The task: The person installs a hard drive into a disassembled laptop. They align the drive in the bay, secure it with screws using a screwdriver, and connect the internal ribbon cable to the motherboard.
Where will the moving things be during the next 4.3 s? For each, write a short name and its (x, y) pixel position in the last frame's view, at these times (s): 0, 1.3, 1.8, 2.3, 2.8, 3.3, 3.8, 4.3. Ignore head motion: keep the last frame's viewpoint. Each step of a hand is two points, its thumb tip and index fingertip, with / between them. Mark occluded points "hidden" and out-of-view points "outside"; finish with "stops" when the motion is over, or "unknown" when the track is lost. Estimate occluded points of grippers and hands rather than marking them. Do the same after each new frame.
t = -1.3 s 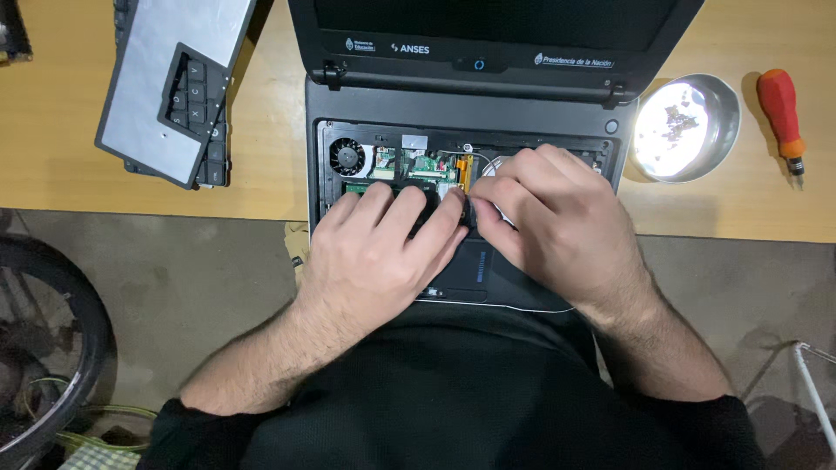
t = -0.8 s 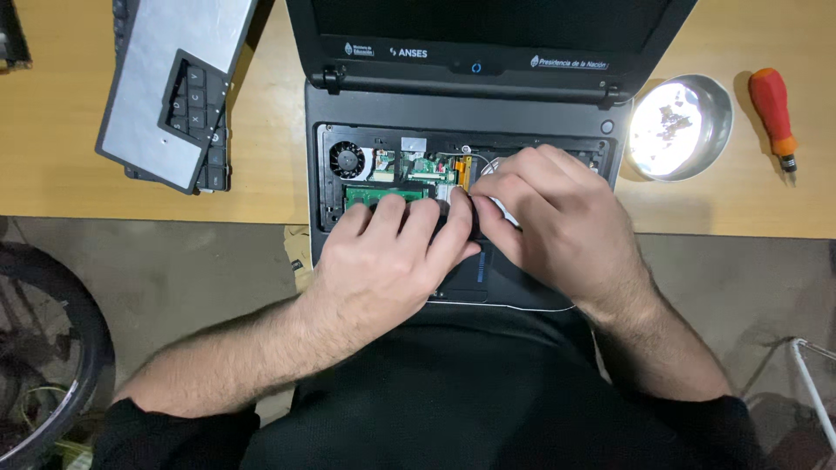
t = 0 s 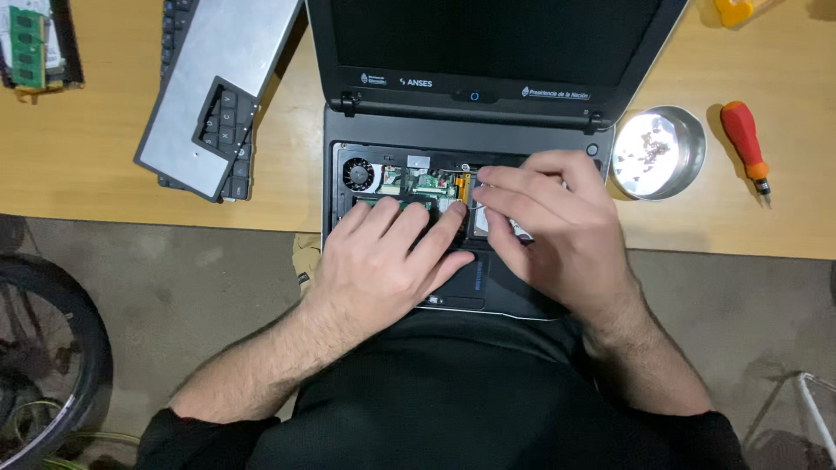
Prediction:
left hand: (474, 253)/(455, 208) (466, 237)/(438, 175) (461, 248)/(433, 180) (471, 237)/(439, 172) (471, 239)/(443, 171) (454, 238)/(423, 188) (393, 266)/(373, 271) (208, 162)/(160, 149)
right hand: (490, 200)/(476, 195) (480, 205)/(474, 199) (484, 198)/(477, 195) (479, 201)/(474, 194) (494, 193)/(491, 186) (499, 191)/(506, 186) (481, 319)/(481, 306) (465, 344)/(481, 337)

